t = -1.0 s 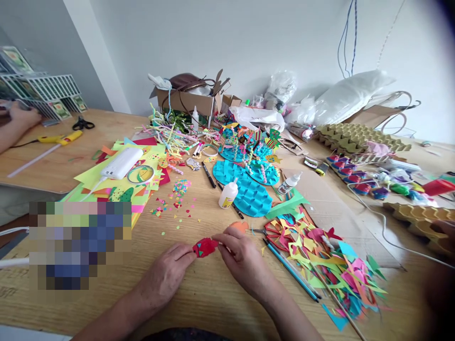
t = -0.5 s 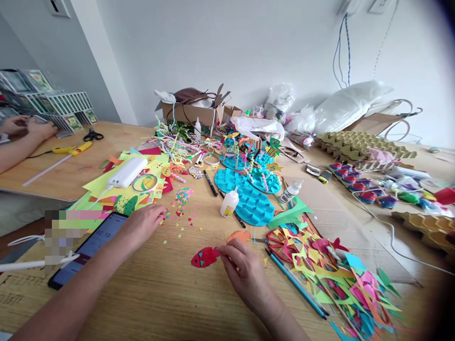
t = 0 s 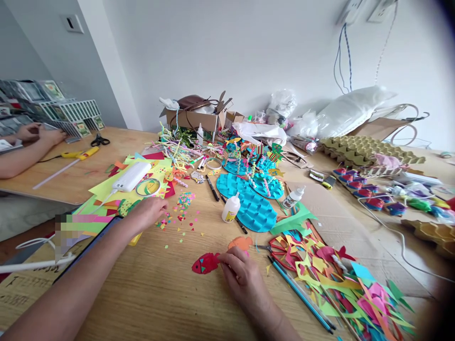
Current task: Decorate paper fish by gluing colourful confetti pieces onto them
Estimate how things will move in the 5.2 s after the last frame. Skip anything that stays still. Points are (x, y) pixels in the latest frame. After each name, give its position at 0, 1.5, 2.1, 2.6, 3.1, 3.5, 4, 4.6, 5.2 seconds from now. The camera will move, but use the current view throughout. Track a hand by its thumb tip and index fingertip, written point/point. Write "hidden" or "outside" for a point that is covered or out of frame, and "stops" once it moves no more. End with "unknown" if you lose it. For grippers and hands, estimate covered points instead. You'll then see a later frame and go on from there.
yellow confetti piece: hidden (182, 201) (183, 208) (203, 233) (199, 233) (202, 236) (204, 239) (206, 242) (208, 246)
left hand: (163, 210)/(164, 214) (182, 206)/(183, 208) (183, 210)/(181, 214) (204, 234)/(201, 237) (198, 232)/(197, 234) (195, 231)/(198, 232) (202, 239)/(203, 246) (203, 243)/(200, 249) (206, 247)/(202, 253)
right hand: (224, 263)/(215, 262) (227, 263)/(217, 265) (225, 261)/(216, 263) (207, 237)/(203, 238) (205, 237)/(202, 240) (207, 240)/(204, 244) (210, 245)/(206, 248) (212, 247)/(208, 250) (213, 250)/(209, 253)

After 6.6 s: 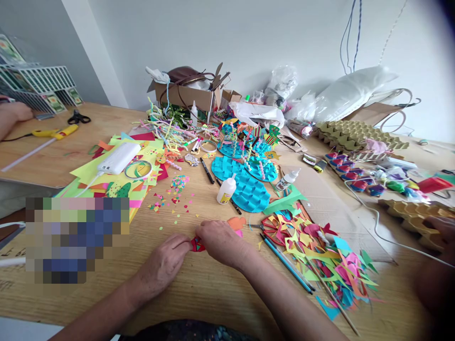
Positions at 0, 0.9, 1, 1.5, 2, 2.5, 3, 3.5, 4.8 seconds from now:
left hand: (184, 250)/(194, 254) (184, 249)/(193, 253) (184, 250)/(193, 254) (186, 248)/(195, 252) (185, 248)/(194, 253) (185, 248)/(194, 252) (185, 249)/(195, 251) (184, 250)/(195, 253) (177, 197)/(177, 199)
right hand: (208, 238)/(202, 241) (205, 238)/(201, 240) (204, 237)/(201, 239) (205, 239)/(205, 245) (203, 239)/(202, 244) (202, 239)/(202, 245) (202, 239)/(202, 244) (204, 239)/(201, 246) (223, 238)/(216, 241)

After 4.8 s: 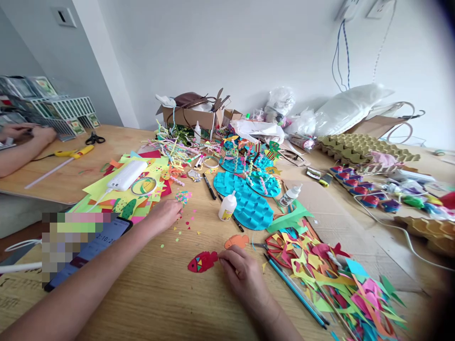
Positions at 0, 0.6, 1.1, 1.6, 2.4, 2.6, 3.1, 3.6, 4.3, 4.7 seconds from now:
left hand: (179, 214)/(179, 216) (180, 212)/(180, 214) (165, 198)/(165, 203) (157, 208)/(159, 211) (156, 207)/(156, 212) (156, 206)/(156, 211) (157, 208)/(158, 214) (161, 218)/(160, 222) (159, 215)/(157, 217) (170, 219)/(166, 218)

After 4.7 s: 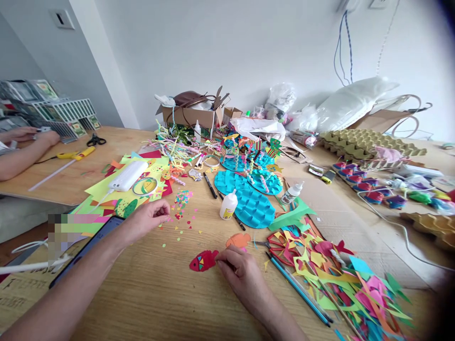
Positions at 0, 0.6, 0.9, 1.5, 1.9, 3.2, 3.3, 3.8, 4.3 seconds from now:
pink confetti piece: (169, 215) (198, 244) (201, 247) (205, 250) (206, 251) stops
left hand: (171, 218)/(167, 217) (194, 244)/(196, 247) (198, 249)/(200, 252) (201, 253)/(204, 255) (200, 253)/(202, 260) (201, 256)/(201, 265) (202, 256)/(202, 263) (201, 255)/(200, 264) (192, 260)/(194, 267)
right hand: (221, 260)/(215, 264) (206, 250)/(200, 254) (208, 252)/(203, 256) (211, 253)/(207, 262) (212, 254)/(209, 261) (216, 256)/(210, 260) (215, 256)/(210, 260) (213, 258)/(208, 262) (214, 252)/(209, 256)

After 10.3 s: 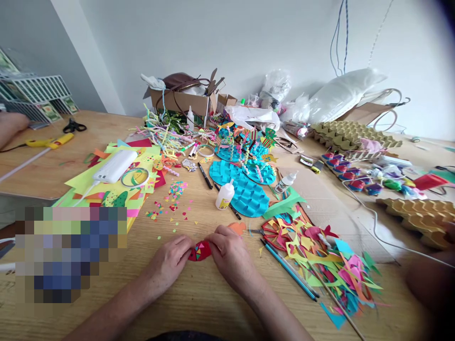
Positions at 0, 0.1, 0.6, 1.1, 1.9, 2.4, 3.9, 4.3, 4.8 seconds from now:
green confetti piece: hidden hidden hidden hidden hidden hidden (157, 199) (166, 202) (201, 233)
left hand: (190, 250)/(197, 253) (190, 249)/(197, 253) (151, 199)/(153, 203) (158, 205)/(160, 208) (154, 202)/(152, 205) (156, 202)/(157, 203) (154, 198)/(155, 204) (165, 202)/(164, 206) (197, 232)/(200, 237)
right hand: (211, 242)/(203, 245) (214, 242)/(205, 240) (221, 243)/(213, 244) (224, 241)/(216, 243) (224, 241)/(216, 244) (224, 242)/(216, 245) (224, 242)/(216, 246) (222, 244)/(215, 247) (213, 242)/(208, 237)

